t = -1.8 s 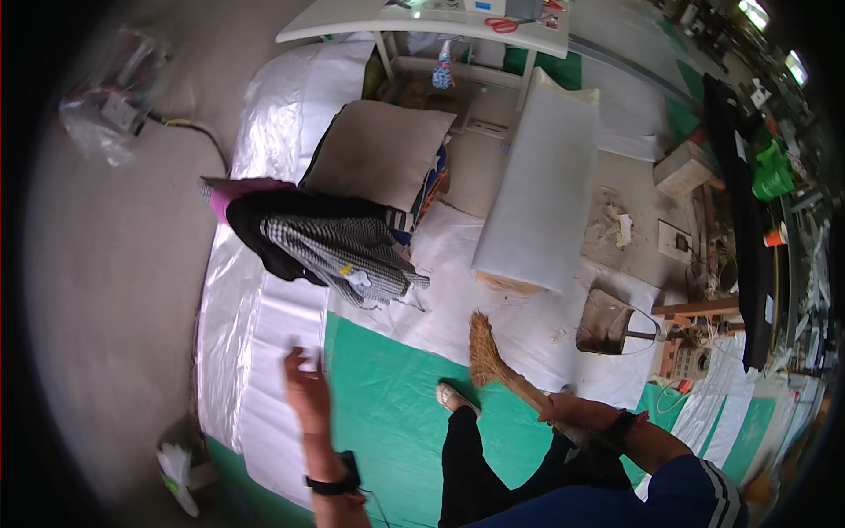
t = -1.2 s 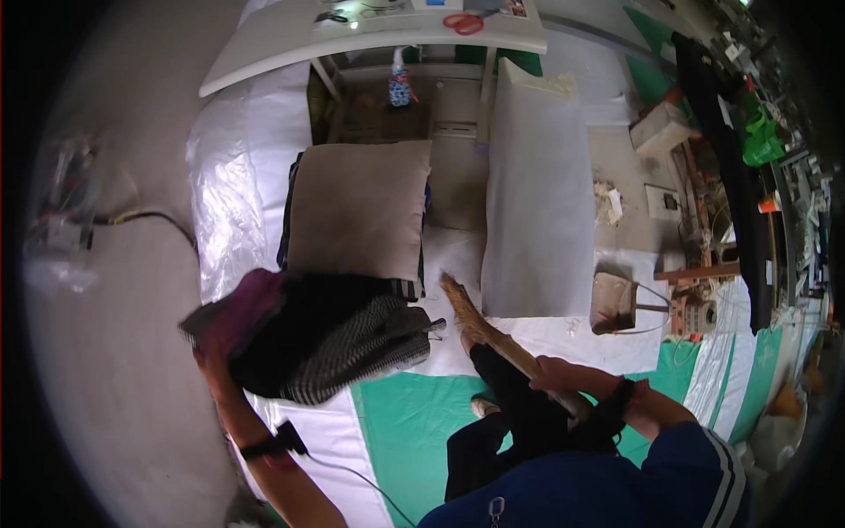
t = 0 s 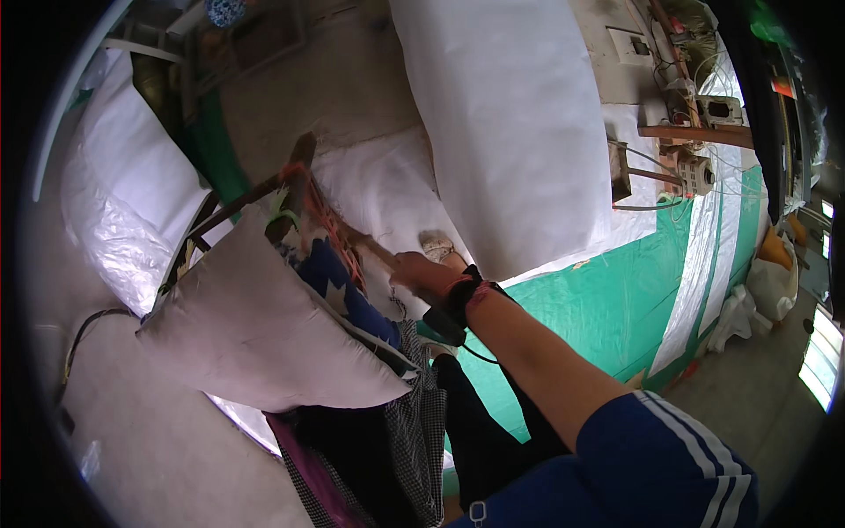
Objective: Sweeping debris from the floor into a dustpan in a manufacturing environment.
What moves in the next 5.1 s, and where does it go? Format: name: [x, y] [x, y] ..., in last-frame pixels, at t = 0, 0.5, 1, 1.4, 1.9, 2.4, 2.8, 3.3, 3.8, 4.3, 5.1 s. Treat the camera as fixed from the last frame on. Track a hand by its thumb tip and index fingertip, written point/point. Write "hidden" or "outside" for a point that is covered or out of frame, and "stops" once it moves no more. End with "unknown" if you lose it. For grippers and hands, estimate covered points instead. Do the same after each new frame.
straw hand broom: [370, 246] [374, 247] [307, 97] [237, 167] [239, 111] [163, 100] [188, 115] [151, 70] [190, 26] [181, 46] [162, 64]
wooden chair with cushion and draped clothes: [297, 350] [268, 340] [237, 339] [236, 312] [236, 295] [244, 284] [235, 276] [241, 268] [251, 264] [256, 263] [242, 268]
left hand: outside outside [287, 527]/[287, 525] outside [286, 527]/outside [283, 523]/outside [282, 516]/[293, 523] [291, 520]/[303, 527] [302, 527]/outside outside [301, 523]/outside
right hand: [393, 282]/[400, 271] [411, 280]/[417, 267] [390, 118]/[399, 105] [264, 113]/[274, 105] [271, 69]/[293, 58] [184, 106]/[197, 99] [221, 106]/[234, 95] [168, 76]/[174, 76] [198, 40]/[207, 34] [187, 62]/[190, 62] [188, 42]/[194, 33]

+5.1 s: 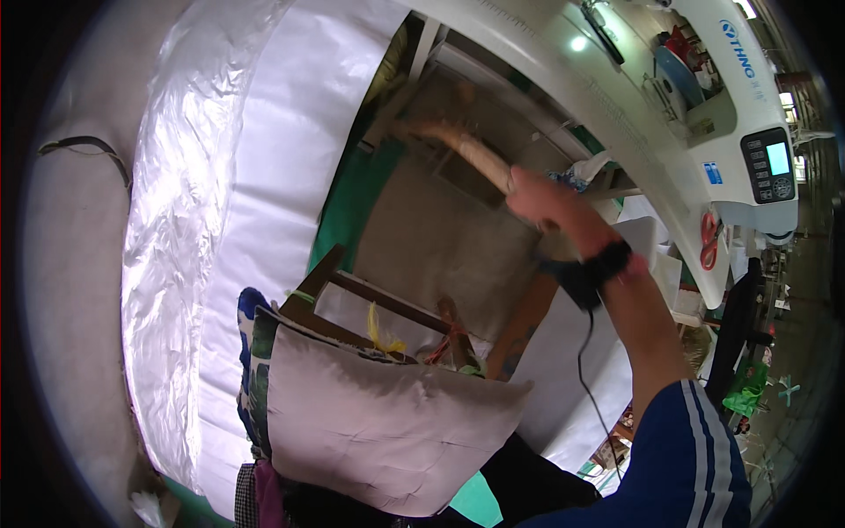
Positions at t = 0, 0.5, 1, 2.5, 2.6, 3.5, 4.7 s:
straw hand broom: [467, 148] [476, 167] [450, 138] [478, 253] [471, 246] [561, 278] [564, 199]
right hand: [515, 195]/[515, 180] [515, 212]/[515, 202] [491, 198]/[489, 188] [528, 318]/[527, 293] [516, 306]/[512, 281] [576, 329]/[576, 308] [561, 221]/[561, 224]

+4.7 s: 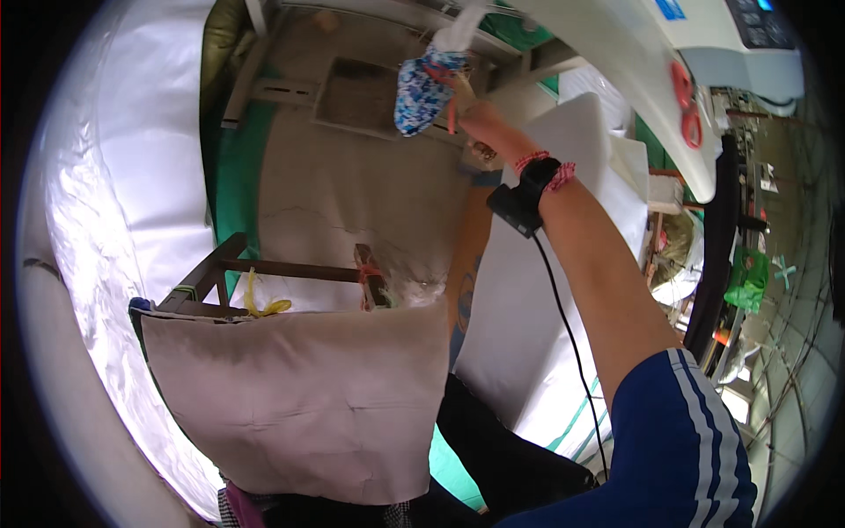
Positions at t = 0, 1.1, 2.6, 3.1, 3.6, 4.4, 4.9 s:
straw hand broom: [462, 95] [501, 176] [487, 407] [462, 404] [488, 335] [444, 437] [453, 443]
wooden chair with cushion and draped clothes: hidden hidden hidden hidden [330, 451] [308, 441] [300, 426]
right hand: [466, 123]/[467, 127] [506, 234]/[505, 230] [490, 454]/[493, 442] [462, 454]/[470, 442] [480, 383]/[490, 361] [447, 479]/[458, 458] [445, 474]/[447, 464]

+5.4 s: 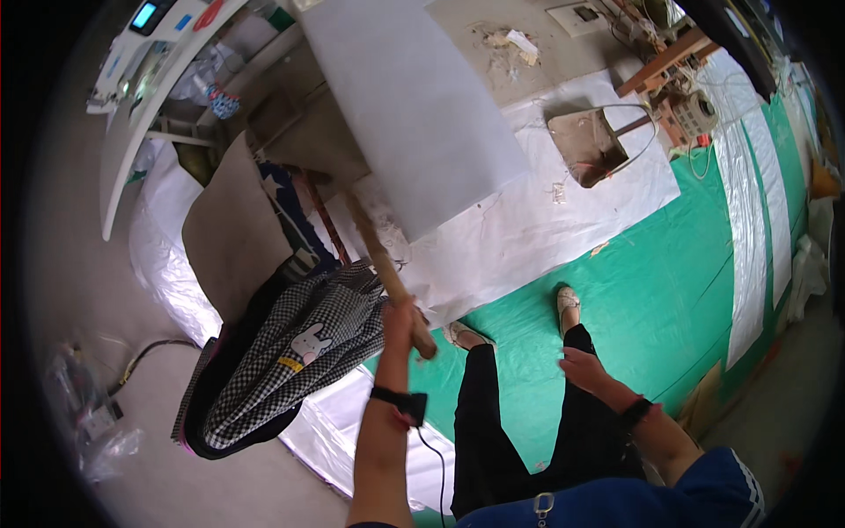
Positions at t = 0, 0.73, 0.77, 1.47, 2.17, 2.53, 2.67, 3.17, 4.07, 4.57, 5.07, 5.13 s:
straw hand broom: [380, 259] [433, 311] [431, 312] [412, 295] [480, 287] [460, 300] [508, 276] [417, 289] [566, 233] [611, 143] [631, 189] [625, 167]
long-handled metal dustpan: [590, 145] [590, 145] [590, 145] [590, 145] [590, 145] [590, 145] [590, 145] [590, 145] [596, 140] [600, 138] [628, 136] [631, 136]
left hand: [413, 295]/[414, 303] [459, 388]/[433, 369] [462, 389]/[437, 373] [423, 379]/[408, 350] [515, 358]/[482, 338] [505, 347]/[494, 345] [556, 314]/[540, 309] [451, 328]/[441, 328] [629, 296]/[598, 294] [643, 185]/[647, 188] [651, 210]/[655, 214] [646, 189]/[650, 193]
right hand: [559, 365]/[560, 354] [639, 359]/[634, 354] [642, 358]/[637, 352] [621, 370]/[617, 364] [660, 341]/[653, 334] [692, 274]/[686, 267] [681, 270]/[674, 262] [699, 266]/[693, 258] [648, 121]/[659, 109] [654, 139]/[657, 131] [693, 138]/[693, 133] [690, 142]/[692, 137]

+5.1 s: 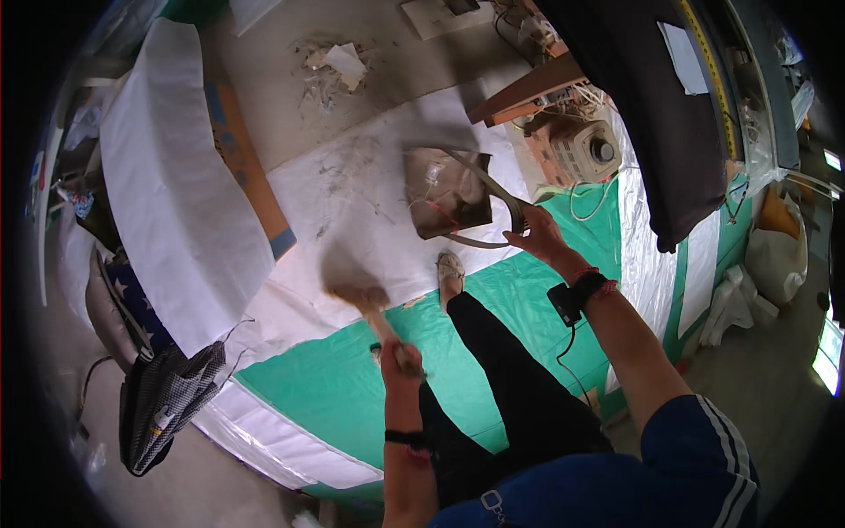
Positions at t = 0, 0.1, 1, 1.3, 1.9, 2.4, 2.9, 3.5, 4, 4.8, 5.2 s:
straw hand broom: [374, 312] [365, 289] [297, 144] [322, 145] [412, 359] [368, 224] [397, 310] [503, 206] [376, 176] [260, 36] [294, 48]
long-handled metal dustpan: [449, 191] [457, 190] [464, 196] [473, 205] [519, 276] [511, 332] [508, 315] [494, 282] [493, 235] [427, 113] [415, 91]
pile of paper and thread scraps: [335, 71] [335, 71] [335, 71] [335, 71] [335, 71] [335, 71] [335, 71] [335, 71] [335, 71] [335, 71] [359, 71]
left hand: [394, 340]/[399, 344] [387, 319]/[392, 323] [316, 212]/[316, 220] [280, 264]/[280, 266] [347, 383]/[361, 363] [297, 270]/[306, 243] [328, 327]/[343, 307] [457, 231]/[455, 225] [291, 244]/[292, 222] [224, 105]/[216, 90] [258, 125]/[255, 96]
right hand: [509, 236]/[520, 224] [506, 238]/[518, 227] [513, 231]/[525, 224] [529, 270]/[538, 265] [550, 384]/[546, 383] [523, 429]/[520, 427] [530, 414]/[525, 414] [525, 387]/[522, 387] [524, 309]/[525, 317] [423, 83]/[443, 108] [379, 38]/[403, 53]

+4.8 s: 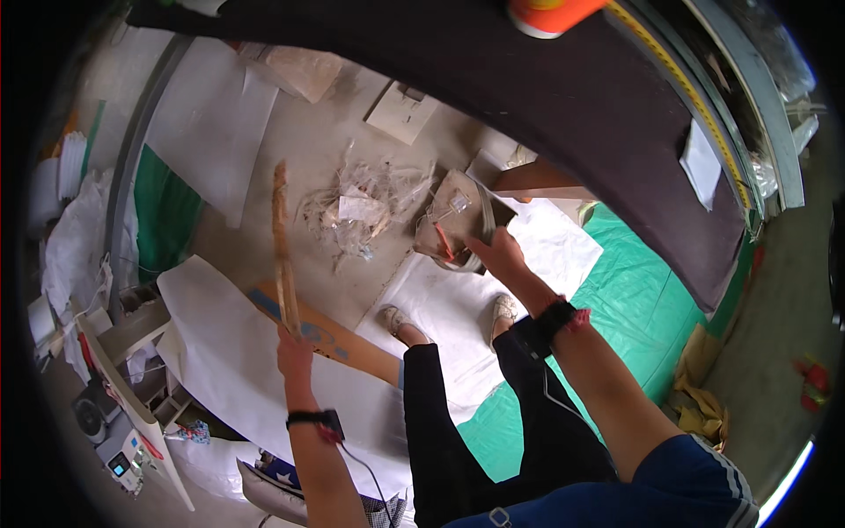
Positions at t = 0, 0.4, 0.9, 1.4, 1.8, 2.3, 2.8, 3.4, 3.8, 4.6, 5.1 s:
straw hand broom: [283, 257] [321, 248] [294, 301] [398, 253] [331, 215] [414, 276] [396, 297] [377, 276] [315, 283] [388, 137] [437, 183]
long-handled metal dustpan: [461, 220] [411, 209] [402, 198] [429, 188] [422, 197] [426, 203] [434, 222] [377, 196] [409, 199] [451, 240] [399, 283]
pile of paper and thread scraps: [359, 209] [368, 207] [379, 210] [423, 189] [421, 201] [430, 210] [445, 232] [405, 212] [405, 214] [416, 239] [387, 243]
left hand: [305, 336]/[285, 325] [345, 333]/[321, 308] [344, 361]/[323, 351] [393, 355]/[380, 319] [328, 307]/[315, 273] [407, 382]/[397, 349] [456, 370]/[422, 352] [384, 416]/[362, 374] [271, 417]/[267, 372] [338, 154]/[362, 135] [345, 149]/[381, 144]
right hand: [468, 242]/[492, 245] [401, 216]/[427, 212] [392, 213]/[421, 206] [430, 216]/[454, 209] [442, 208]/[467, 207] [457, 227]/[475, 215] [462, 235]/[479, 223] [448, 226]/[464, 218] [442, 241]/[459, 243] [441, 278]/[448, 294] [363, 291]/[354, 303]

